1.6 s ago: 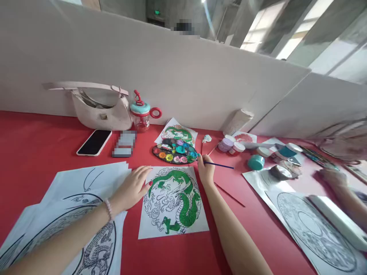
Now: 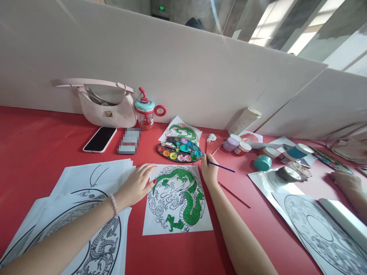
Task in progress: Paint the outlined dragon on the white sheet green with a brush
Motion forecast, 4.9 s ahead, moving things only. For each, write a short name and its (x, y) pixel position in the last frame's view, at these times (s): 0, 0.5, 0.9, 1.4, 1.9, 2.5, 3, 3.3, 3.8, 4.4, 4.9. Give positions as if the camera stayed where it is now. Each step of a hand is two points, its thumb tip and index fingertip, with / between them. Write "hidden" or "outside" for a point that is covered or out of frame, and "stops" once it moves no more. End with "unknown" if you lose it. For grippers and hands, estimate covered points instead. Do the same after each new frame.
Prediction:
blue-handled paintbrush: (217, 165) (220, 167) (223, 163) (219, 164) (221, 186) (209, 194) (206, 195) (206, 196) (206, 196) (210, 196) (210, 196)
white sheet with partly painted green dragon: (177, 198) (177, 198) (177, 198) (177, 198) (177, 197) (181, 205) stops
left hand: (153, 180)/(157, 168) (154, 180)/(157, 167) (154, 180)/(157, 167) (154, 179)/(157, 168) (155, 181)/(158, 170) (152, 179)/(160, 176) (152, 179)/(160, 176) unknown
right hand: (200, 155)/(201, 153) (204, 154)/(202, 155) (206, 153)/(205, 152) (204, 154)/(204, 152) (199, 170)/(200, 181) (182, 184)/(190, 194) (183, 185)/(193, 195) stops

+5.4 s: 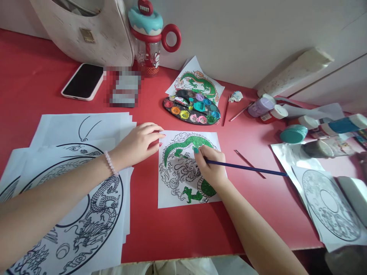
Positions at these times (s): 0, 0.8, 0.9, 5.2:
blue-handled paintbrush: (235, 166) (241, 165) (242, 167) (304, 96)
right hand: (197, 149)/(210, 163) (198, 148)/(209, 162) (198, 148)/(209, 162) (321, 85)/(297, 95)

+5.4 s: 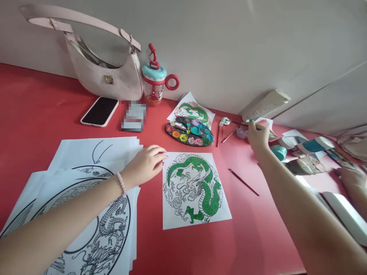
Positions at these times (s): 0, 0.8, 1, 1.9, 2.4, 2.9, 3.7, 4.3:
blue-handled paintbrush: (250, 126) (249, 128) (248, 128) (239, 132) (248, 128) (251, 132) (259, 143) (251, 182)
crumpled paint-stained tissue: (225, 121) (225, 121) (221, 123) (220, 124) (222, 118) (220, 120) (214, 127) (197, 145)
left hand: (162, 161)/(167, 159) (162, 161)/(168, 159) (162, 161)/(168, 159) (162, 161)/(167, 159) (162, 161)/(168, 159) (162, 161)/(168, 160) (190, 146)/(191, 144) (200, 155)/(197, 151)
right hand: (248, 119)/(247, 119) (251, 122)/(248, 123) (257, 124)/(251, 125) (243, 126)/(240, 126) (260, 124)/(253, 125) unknown

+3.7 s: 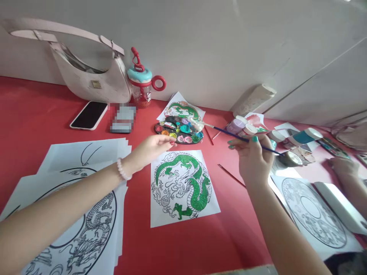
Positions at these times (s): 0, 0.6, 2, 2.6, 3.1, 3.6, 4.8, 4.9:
blue-handled paintbrush: (238, 137) (226, 174) (205, 195) (240, 199) (248, 199) (230, 154) (214, 143) (213, 144)
crumpled paint-stained tissue: (197, 124) (179, 141) (177, 146) (177, 136) (210, 120) stops
left hand: (173, 143)/(176, 141) (179, 151)/(179, 148) (169, 153)/(171, 153) (175, 139)/(177, 139) (211, 122)/(209, 120) (154, 167)/(161, 163) (149, 165)/(156, 157) (149, 164)/(156, 157)
right hand: (252, 137)/(249, 141) (238, 178)/(232, 179) (219, 209)/(208, 214) (251, 220)/(239, 219) (255, 217)/(249, 210) (227, 148)/(226, 157) (212, 137)/(213, 148) (212, 137)/(212, 148)

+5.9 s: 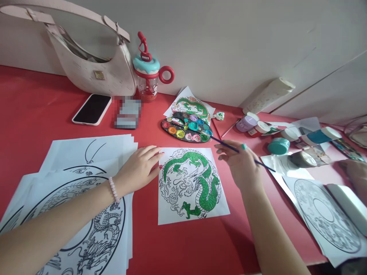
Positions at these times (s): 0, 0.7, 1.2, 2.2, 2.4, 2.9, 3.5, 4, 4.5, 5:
blue-handled paintbrush: (236, 150) (229, 181) (230, 193) (224, 190) (224, 191) (224, 190) (222, 190) stops
right hand: (236, 145)/(227, 147) (201, 176)/(202, 177) (200, 182)/(201, 184) (197, 181)/(199, 183) stops

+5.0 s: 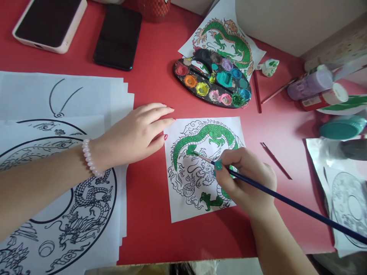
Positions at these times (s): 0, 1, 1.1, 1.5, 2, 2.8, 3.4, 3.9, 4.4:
blue-handled paintbrush: (270, 192) (266, 193) (266, 193) (267, 192) (266, 189) (265, 189) (263, 189) stops

